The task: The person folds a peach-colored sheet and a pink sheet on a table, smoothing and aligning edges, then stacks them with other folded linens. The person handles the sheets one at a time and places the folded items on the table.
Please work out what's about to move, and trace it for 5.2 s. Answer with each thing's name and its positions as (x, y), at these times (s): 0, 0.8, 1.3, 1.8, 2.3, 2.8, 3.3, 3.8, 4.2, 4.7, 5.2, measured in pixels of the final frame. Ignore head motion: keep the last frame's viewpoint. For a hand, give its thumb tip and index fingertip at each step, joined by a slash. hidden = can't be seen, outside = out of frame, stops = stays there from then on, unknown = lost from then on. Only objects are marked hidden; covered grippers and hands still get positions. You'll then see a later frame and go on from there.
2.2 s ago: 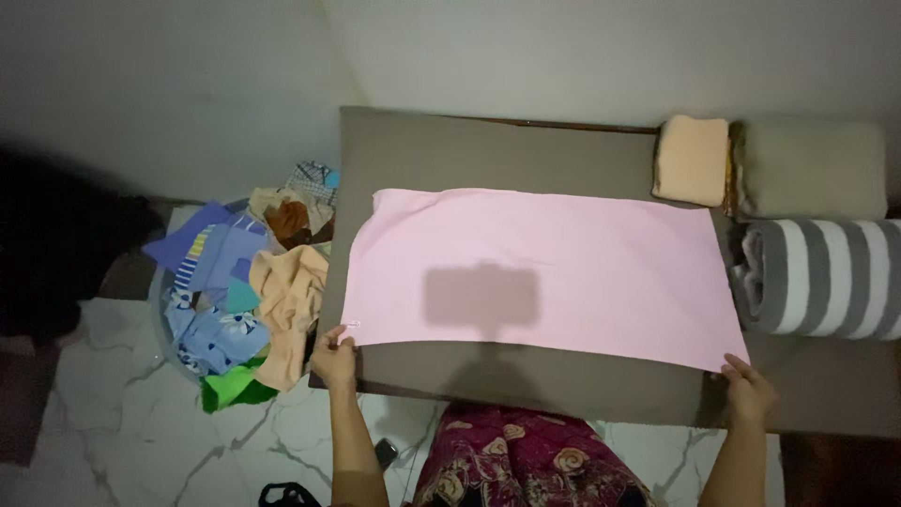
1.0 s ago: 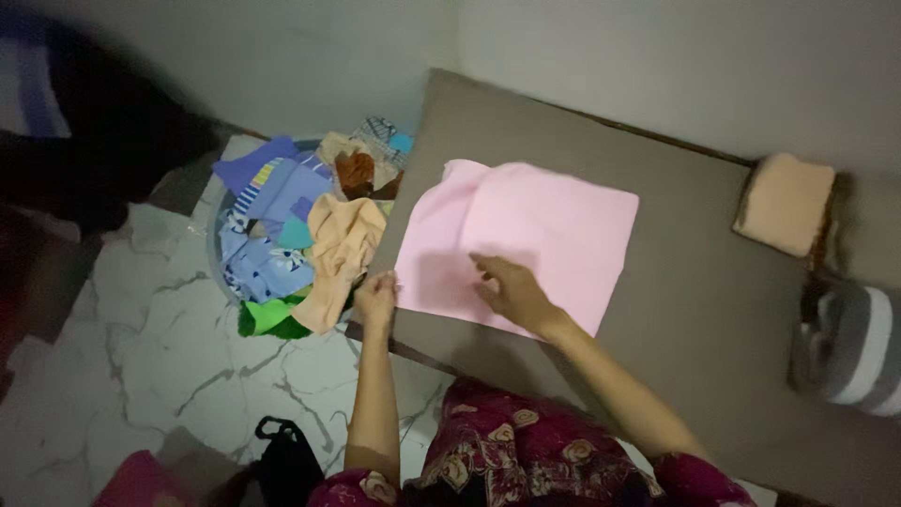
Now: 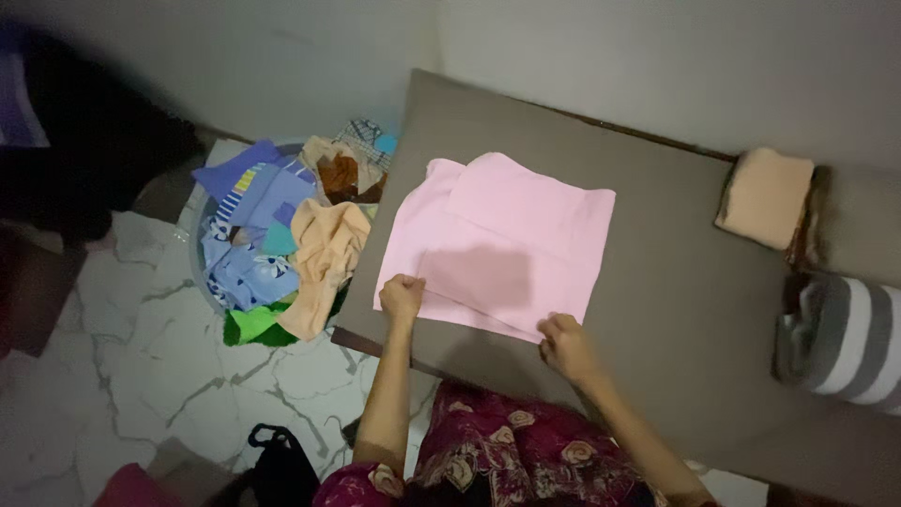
left hand: (423, 280)/(415, 282) (421, 279)/(415, 276) (420, 282)/(413, 275) (420, 283)/(412, 275) (420, 281)/(413, 275) (417, 283)/(412, 276) (420, 283)/(412, 275) (421, 284)/(411, 262) (421, 288)/(419, 255) (424, 285)/(419, 255) (419, 279)/(413, 279)
right hand: (546, 339)/(542, 326) (547, 342)/(544, 327) (546, 345)/(544, 303) (535, 347)/(544, 298) (532, 345)/(544, 297) (535, 348)/(542, 300) (532, 347)/(542, 296) (536, 344)/(542, 297) (539, 349)/(547, 288) stops

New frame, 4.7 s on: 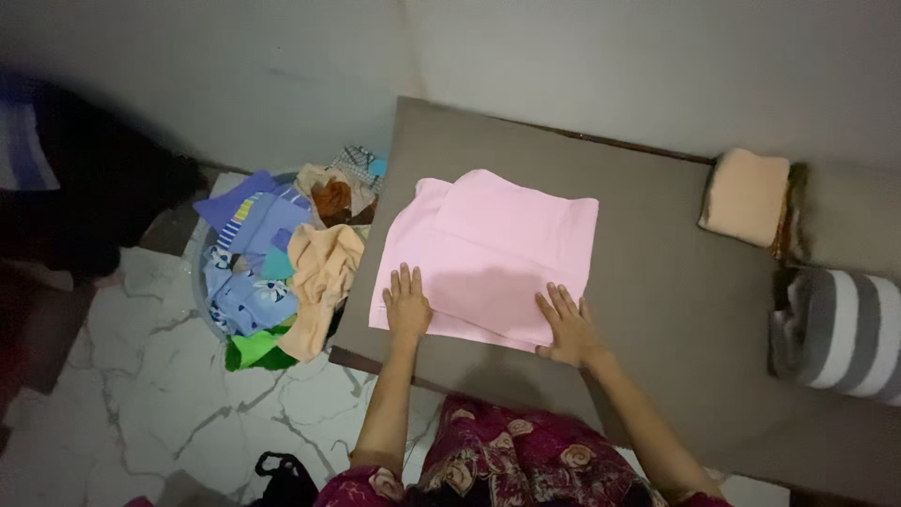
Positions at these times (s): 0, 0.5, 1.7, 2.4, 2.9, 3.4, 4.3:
pink cloth: (489, 262) (489, 261) (475, 260) (475, 258) (473, 247) (508, 157) (557, 145)
left hand: (420, 299)/(414, 269) (415, 293)/(410, 292) (376, 307)/(368, 311) (374, 312)/(368, 312) (368, 277)/(367, 280) (353, 94)/(357, 91) (413, 70)/(416, 64)
right hand: (538, 352)/(540, 295) (534, 350)/(540, 294) (528, 346)/(533, 301) (529, 345)/(533, 304) (553, 308)/(556, 298) (675, 119)/(674, 103) (723, 100)/(725, 91)

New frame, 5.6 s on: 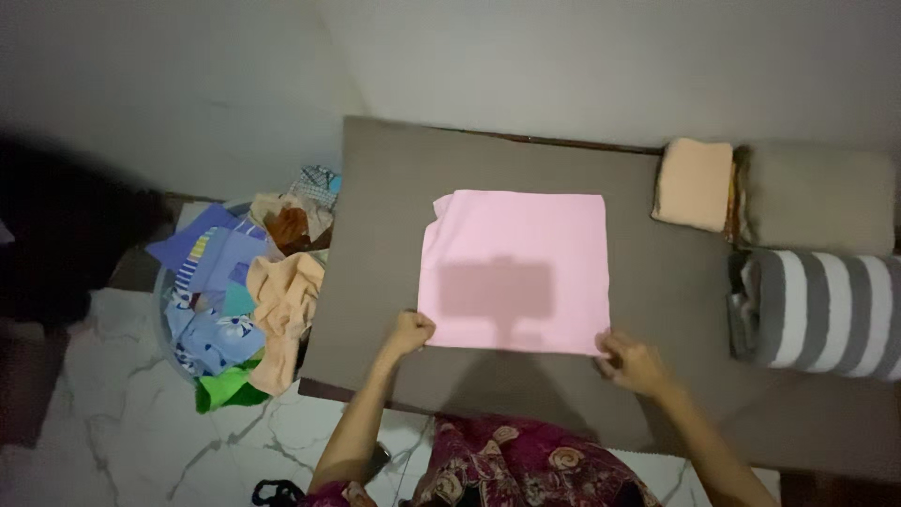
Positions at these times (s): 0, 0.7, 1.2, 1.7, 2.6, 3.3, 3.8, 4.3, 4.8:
left hand: (431, 331)/(432, 332) (450, 228)/(443, 227) (456, 213)/(447, 229) (470, 230)/(463, 240) (473, 232)/(465, 230) (448, 212)/(439, 220) (456, 216)/(447, 220) (422, 226)/(418, 224) (418, 271)/(422, 262)
right hand: (601, 360)/(600, 342) (556, 251)/(570, 212) (553, 262)/(564, 229) (555, 262)/(565, 229) (554, 262)/(564, 230) (550, 262)/(562, 228) (551, 262)/(562, 228) (552, 264)/(563, 230) (569, 290)/(564, 271)

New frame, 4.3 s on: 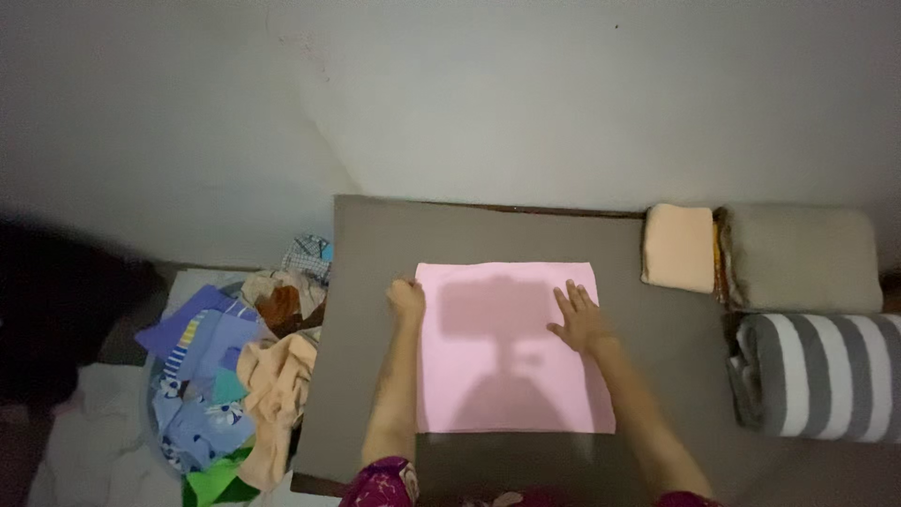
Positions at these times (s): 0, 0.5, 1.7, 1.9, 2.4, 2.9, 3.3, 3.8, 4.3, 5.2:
pink cloth: (511, 348) (511, 339) (511, 339) (511, 340) (511, 340) (511, 336) (511, 338) (510, 334) (495, 338) (484, 341)
left hand: (418, 286)/(414, 284) (414, 335)/(418, 325) (413, 401)/(424, 389) (413, 401)/(425, 389) (412, 396)/(424, 387) (412, 391)/(424, 382) (412, 389)/(424, 381) (438, 349)/(444, 342) (569, 301)/(560, 304) (564, 279)/(563, 277)
right hand: (549, 325)/(558, 290) (567, 354)/(561, 334) (595, 420)/(583, 399) (591, 414)/(584, 400) (603, 424)/(587, 400) (600, 416)/(592, 399) (600, 422)/(592, 407) (589, 388)/(606, 378) (580, 409)/(587, 401) (577, 413)/(586, 408)

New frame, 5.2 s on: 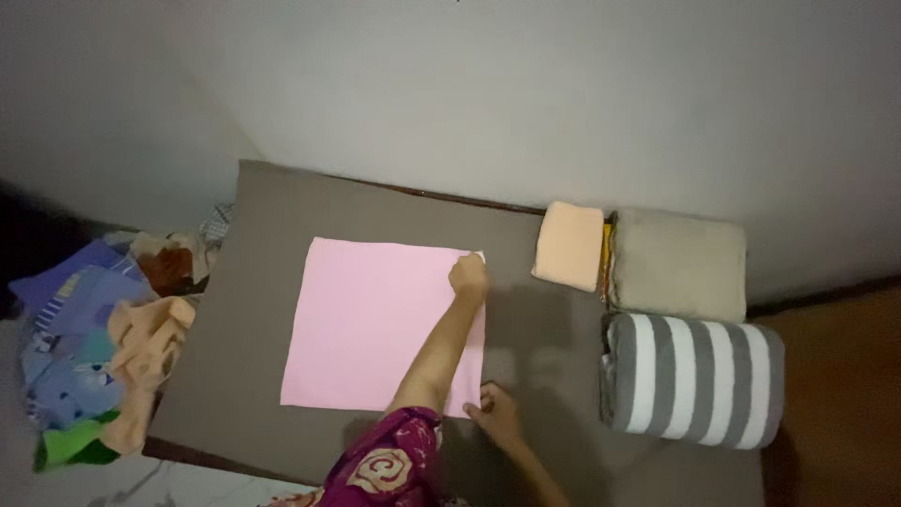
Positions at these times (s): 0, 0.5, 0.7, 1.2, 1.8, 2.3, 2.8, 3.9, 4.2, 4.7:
pink cloth: (387, 327) (371, 323) (362, 325) (372, 327) (366, 326) (366, 327) (402, 329) (410, 330) (407, 334) (384, 327)
left hand: (478, 273)/(477, 271) (380, 253)/(387, 245) (341, 258)/(349, 250) (348, 261)/(347, 263) (378, 246)/(381, 247) (365, 247)/(366, 250) (465, 246)/(465, 248) (341, 286)/(343, 292) (362, 284)/(364, 286) (441, 290)/(424, 298)
right hand: (466, 404)/(476, 400) (381, 400)/(382, 397) (333, 408)/(335, 401) (321, 406)/(322, 396) (316, 398)/(309, 390) (340, 394)/(344, 392) (445, 416)/(455, 413) (488, 411)/(498, 408) (463, 403)/(484, 388) (403, 408)/(406, 382)

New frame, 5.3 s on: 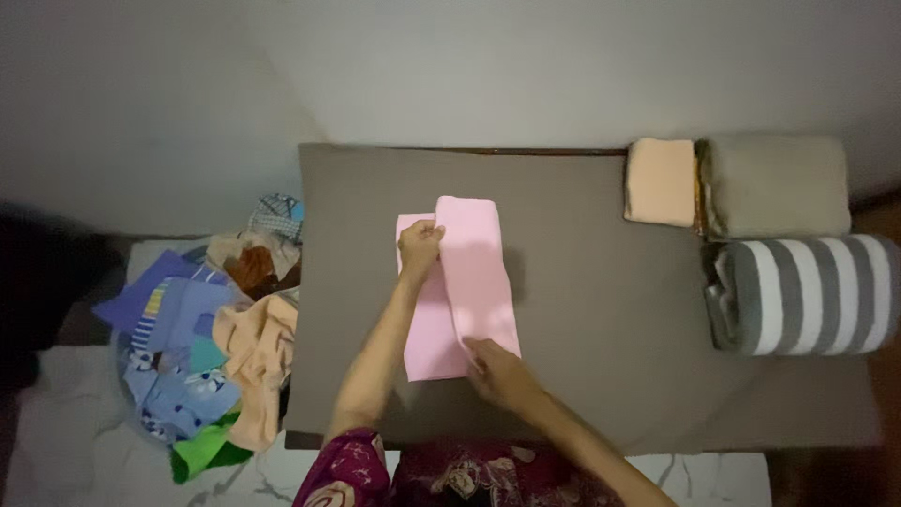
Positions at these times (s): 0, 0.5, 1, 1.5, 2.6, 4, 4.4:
pink cloth: (460, 289) (451, 292) (452, 291) (448, 292) (475, 278) (483, 277) (489, 279)
left hand: (442, 230)/(440, 226) (404, 249)/(401, 247) (414, 237)/(408, 230) (403, 250)/(402, 251) (564, 282)/(557, 251) (413, 344)/(413, 348) (412, 346)/(411, 349)
right hand: (470, 369)/(466, 339) (439, 379)/(427, 357) (435, 380)/(424, 359) (451, 380)/(443, 360) (538, 302)/(538, 304) (529, 292)/(532, 252) (570, 301)/(564, 290)

